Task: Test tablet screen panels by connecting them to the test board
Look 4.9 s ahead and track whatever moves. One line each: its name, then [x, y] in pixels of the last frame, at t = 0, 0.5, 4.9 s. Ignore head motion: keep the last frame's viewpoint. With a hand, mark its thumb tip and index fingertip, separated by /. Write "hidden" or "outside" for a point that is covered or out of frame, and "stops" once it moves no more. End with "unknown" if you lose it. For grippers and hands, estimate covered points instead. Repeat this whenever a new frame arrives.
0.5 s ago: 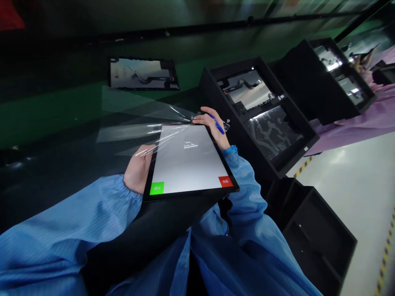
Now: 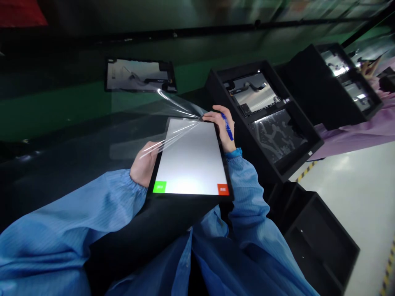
tablet screen panel: [190, 158] [188, 152] outside
clear protective film: [151, 123] [189, 142] hidden
dark blue marker: [227, 127] [252, 140] [232, 144]
right hand: [219, 112]/[214, 109] [239, 118]/[226, 114] [230, 136]/[230, 127]

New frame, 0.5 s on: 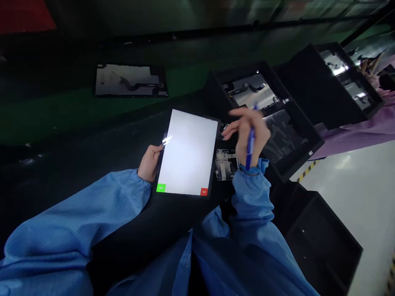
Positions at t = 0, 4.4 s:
tablet screen panel: [188, 153] outside
dark blue marker: [251, 141] [231, 145]
left hand: [160, 147]/[159, 150] [149, 45]/outside
right hand: [237, 120]/[224, 116] [229, 136]/[229, 128]

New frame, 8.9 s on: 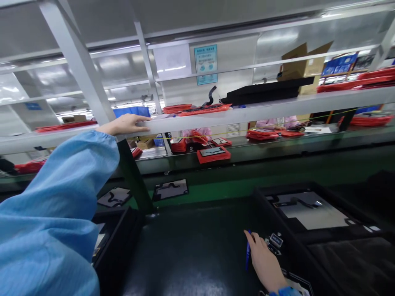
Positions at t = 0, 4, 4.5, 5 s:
right hand: [261, 249]/[245, 232] [161, 102]/[166, 97] [230, 97]/[234, 93] unknown

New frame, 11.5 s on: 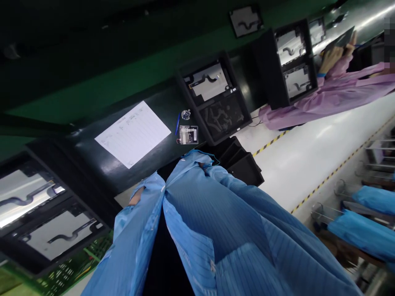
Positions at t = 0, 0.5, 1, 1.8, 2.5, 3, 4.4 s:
white paper report form: [133, 134] [133, 134] [133, 132] [139, 139] stops
translucent blue ballpoint pen: hidden hidden hidden [168, 157] [165, 158] [163, 160] [159, 149]

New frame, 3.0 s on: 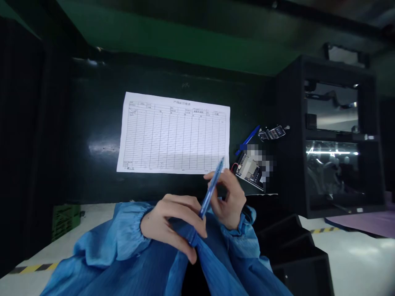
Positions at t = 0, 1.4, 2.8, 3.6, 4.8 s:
translucent blue ballpoint pen: [207, 201] [205, 166] [203, 167] [204, 173] [205, 172]
left hand: [198, 273]/[214, 241] [164, 152]/[178, 111] [165, 154]/[178, 113] [156, 145]/[174, 111] [160, 149]/[179, 118]
right hand: [211, 183]/[211, 167] [174, 153]/[183, 164] [183, 145]/[190, 158] [173, 156]/[183, 167] [175, 157]/[184, 168]

